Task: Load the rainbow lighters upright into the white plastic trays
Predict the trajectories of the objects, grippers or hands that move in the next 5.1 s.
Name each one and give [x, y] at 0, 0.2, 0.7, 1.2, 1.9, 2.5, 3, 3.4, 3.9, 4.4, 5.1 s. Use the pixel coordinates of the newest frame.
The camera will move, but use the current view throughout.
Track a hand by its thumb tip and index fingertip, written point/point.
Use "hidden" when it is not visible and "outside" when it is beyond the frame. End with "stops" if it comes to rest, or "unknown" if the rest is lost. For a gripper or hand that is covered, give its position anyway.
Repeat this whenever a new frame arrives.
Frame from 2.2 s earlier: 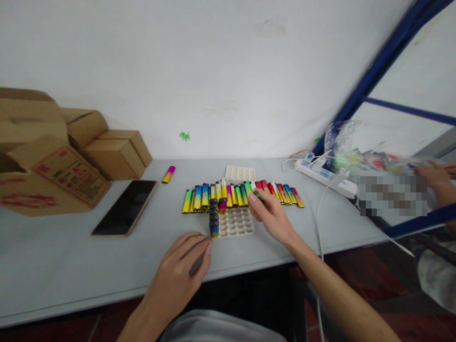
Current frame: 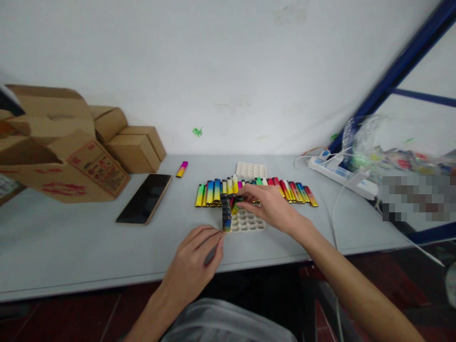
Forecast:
silver-gold lighter: hidden hidden hidden hidden [249, 182] [262, 204] [272, 191] [270, 191] [264, 193] [244, 211] [233, 206]
right hand: [237, 207]/[238, 200] [235, 213]/[236, 198] [236, 193]/[229, 180] [238, 202]/[228, 182] [255, 187]/[246, 173] [259, 194]/[257, 190] [262, 187]/[274, 207] [261, 187]/[272, 205] [255, 195]/[265, 206] [244, 210]/[243, 205] [235, 217]/[236, 204]

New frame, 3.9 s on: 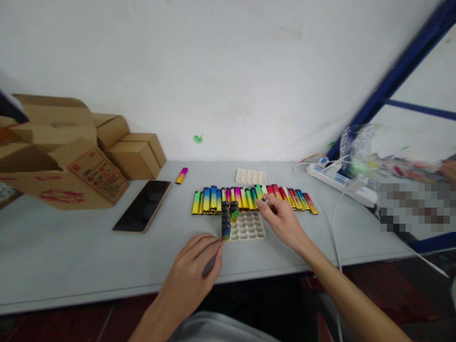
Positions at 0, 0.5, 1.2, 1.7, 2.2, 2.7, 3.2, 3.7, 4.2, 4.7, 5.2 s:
silver-gold lighter: [264, 200] [244, 219] [233, 214] [234, 216] [234, 216] [234, 216] [234, 216] [234, 216] [234, 216] [234, 216] hidden
green-gold lighter: hidden hidden hidden hidden [266, 192] [272, 205] [267, 198] [270, 204] [268, 203] [255, 212] [240, 221]
right hand: [256, 202]/[265, 214] [244, 217]/[244, 213] [235, 225]/[236, 211] [258, 205]/[252, 188] [265, 203]/[259, 184] [267, 205]/[262, 186] [263, 202]/[267, 208] [255, 198]/[269, 215] [253, 200]/[270, 214] unknown

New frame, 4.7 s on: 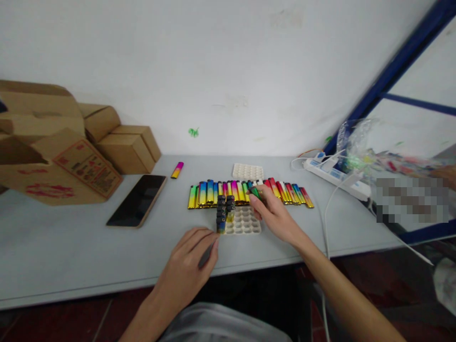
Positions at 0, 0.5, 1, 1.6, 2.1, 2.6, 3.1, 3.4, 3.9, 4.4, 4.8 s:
green-gold lighter: [251, 206] [236, 215] [232, 219] stops
red-gold lighter: hidden hidden hidden hidden [268, 190] [269, 189] [268, 201] [267, 195] [267, 197] [255, 212] [243, 226]

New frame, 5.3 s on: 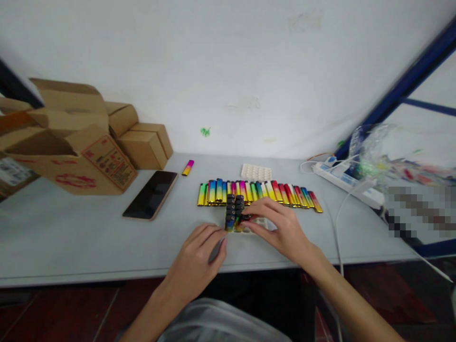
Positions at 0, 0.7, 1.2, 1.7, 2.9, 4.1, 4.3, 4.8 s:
red-gold lighter: hidden hidden hidden [277, 191] [278, 204] [275, 194] [265, 194] [249, 197]
right hand: [246, 225]/[242, 215] [241, 227]/[239, 220] [260, 224]/[252, 211] [273, 207]/[268, 179] [274, 200]/[266, 203] [268, 194]/[267, 202] [257, 198]/[256, 201] [246, 198]/[244, 195]

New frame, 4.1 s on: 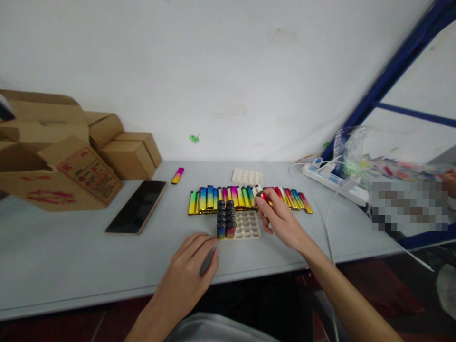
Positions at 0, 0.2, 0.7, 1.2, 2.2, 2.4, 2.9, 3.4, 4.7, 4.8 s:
red-gold lighter: [265, 199] [255, 200] [240, 204] [239, 208] stops
silver-gold lighter: hidden hidden hidden hidden [270, 195] [268, 199] [266, 194] [267, 198] [243, 214] [241, 213]
right hand: [257, 199]/[258, 207] [247, 204]/[247, 207] [236, 205]/[235, 202] [238, 214]/[234, 203] [269, 192]/[262, 186] [264, 197]/[260, 183] [262, 191]/[265, 202] [257, 196]/[269, 211] [243, 212]/[243, 204] [242, 213]/[243, 206]

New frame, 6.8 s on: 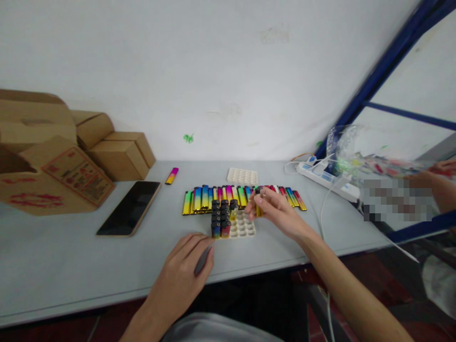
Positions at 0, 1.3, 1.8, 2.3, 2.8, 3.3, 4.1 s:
silver-gold lighter: [259, 203] [260, 196] [242, 215] [237, 217] stops
right hand: [256, 198]/[256, 206] [256, 198]/[256, 205] [242, 217]/[241, 206] [237, 221]/[239, 215] [245, 209]/[246, 203] [241, 208]/[235, 186] [256, 200]/[252, 189]

